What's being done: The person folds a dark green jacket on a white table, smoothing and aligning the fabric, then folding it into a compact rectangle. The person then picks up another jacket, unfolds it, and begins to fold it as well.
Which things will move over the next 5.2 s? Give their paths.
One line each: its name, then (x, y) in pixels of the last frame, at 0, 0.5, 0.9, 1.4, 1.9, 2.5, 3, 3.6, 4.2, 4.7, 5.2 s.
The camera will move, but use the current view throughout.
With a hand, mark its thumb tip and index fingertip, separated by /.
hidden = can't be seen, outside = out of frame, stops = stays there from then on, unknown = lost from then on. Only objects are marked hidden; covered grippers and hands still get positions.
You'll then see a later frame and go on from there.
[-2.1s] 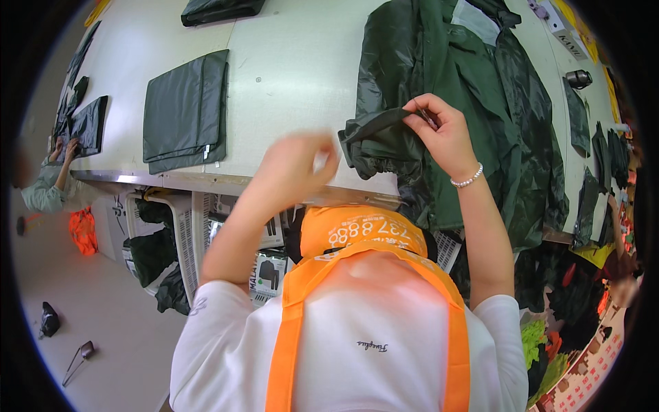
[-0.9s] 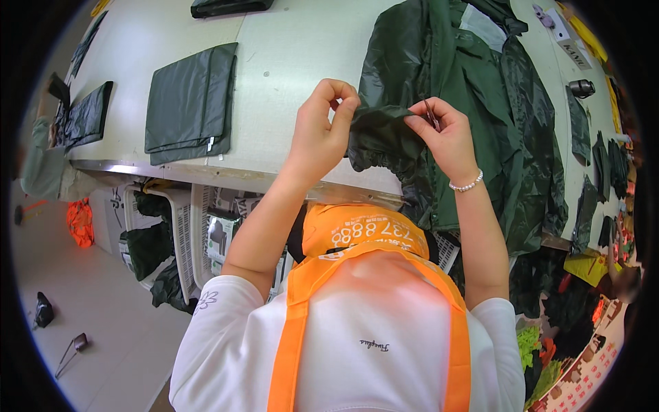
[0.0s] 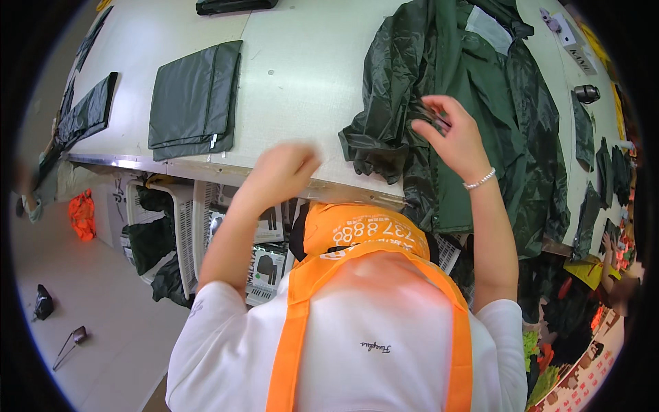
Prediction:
small thread snips: (440, 118) (414, 141) (426, 131) (434, 137) (453, 121) (476, 102) (498, 150) (475, 159) (454, 177) (435, 189) (548, 199)
left hand: (312, 161)/(305, 162) (377, 142)/(380, 124) (388, 131)/(386, 127) (387, 125)/(384, 140) (396, 92)/(411, 95) (412, 131)/(408, 121) (349, 106)/(349, 96) (378, 134)/(349, 75) (330, 118)/(321, 114) (327, 124)/(322, 115) (259, 183)/(248, 176)
right hand: (416, 126)/(420, 111) (402, 141)/(405, 134) (410, 137)/(413, 140) (410, 138)/(412, 139) (427, 110)/(448, 109) (435, 103)/(445, 102) (457, 135)/(473, 136) (438, 149)/(444, 138) (425, 160)/(438, 159) (408, 174)/(423, 175) (542, 186)/(548, 180)

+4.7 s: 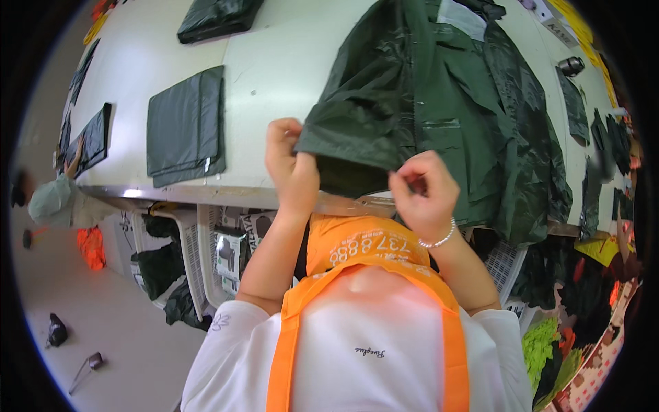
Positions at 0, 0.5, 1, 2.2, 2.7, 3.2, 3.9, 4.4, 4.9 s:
dark green jacket: (461, 115) (466, 114) (487, 147) (451, 137) (439, 136) (459, 136) (451, 142) (463, 151) (460, 147)
small thread snips: (417, 186) (545, 180) (571, 180) stops
left hand: (305, 138)/(297, 130) (253, 201)/(243, 196) (381, 225)/(389, 230) (279, 171)/(283, 167) (368, 194)/(333, 192) (457, 227)/(466, 209) (391, 246)/(387, 246) (452, 216)/(455, 211) (449, 212)/(450, 206)
right hand: (388, 175)/(401, 174) (536, 168)/(542, 160) (564, 180)/(570, 180) (562, 176)/(558, 180) (510, 197)/(512, 191) (519, 197)/(516, 190) (455, 205)/(458, 206) (472, 212)/(472, 222) (498, 227)/(498, 221)

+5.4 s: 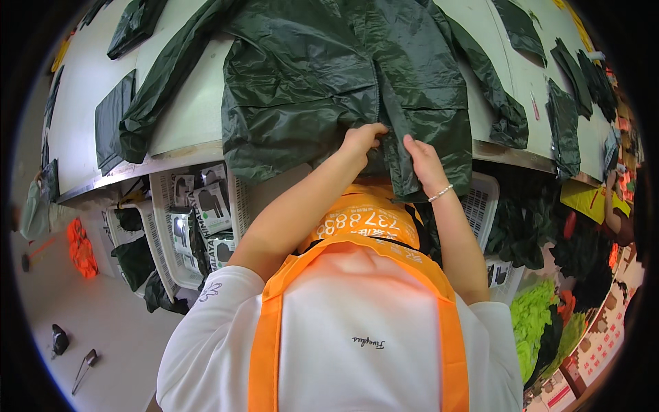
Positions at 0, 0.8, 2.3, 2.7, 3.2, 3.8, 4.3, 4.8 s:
dark green jacket: (355, 77) (357, 79) (350, 81) (344, 75) (332, 69) (331, 51) (327, 39) (321, 35)
left hand: (386, 127)/(383, 131) (391, 129)/(387, 131) (373, 154)/(363, 150) (364, 200)/(351, 199) (365, 221)/(344, 207) (315, 12)/(306, 20) (335, 7)/(330, 15) (333, 6)/(328, 13)
right hand: (408, 134)/(405, 153) (393, 146)/(391, 153) (380, 150)/(378, 157) (381, 128)/(378, 124) outside (330, 13)/(345, 2) (342, 6)/(343, 6) (340, 5)/(337, 0)

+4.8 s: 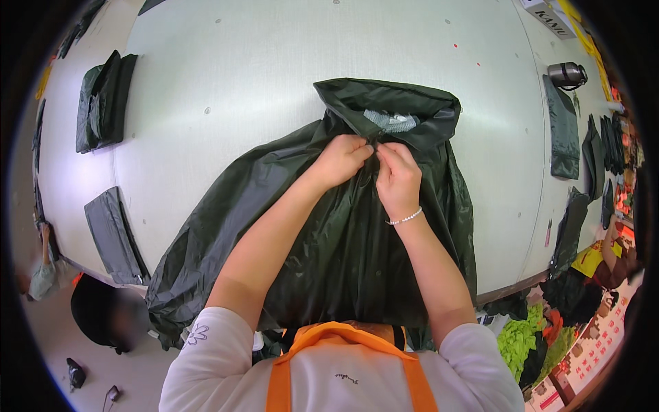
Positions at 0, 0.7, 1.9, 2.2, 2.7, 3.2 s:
dark green jacket: (355, 216) (358, 227) (347, 210) (347, 202) (348, 203) (344, 193)
left hand: (372, 148)/(364, 161) (364, 208)/(339, 208) (368, 171)/(358, 133) (366, 172)/(359, 132) (365, 174)/(366, 134) (363, 177)/(369, 138)
right hand: (383, 155)/(380, 146) (374, 223)/(380, 219) (379, 104)/(392, 118) (380, 105)/(394, 117) (380, 112)/(381, 119) (382, 113)/(380, 117)

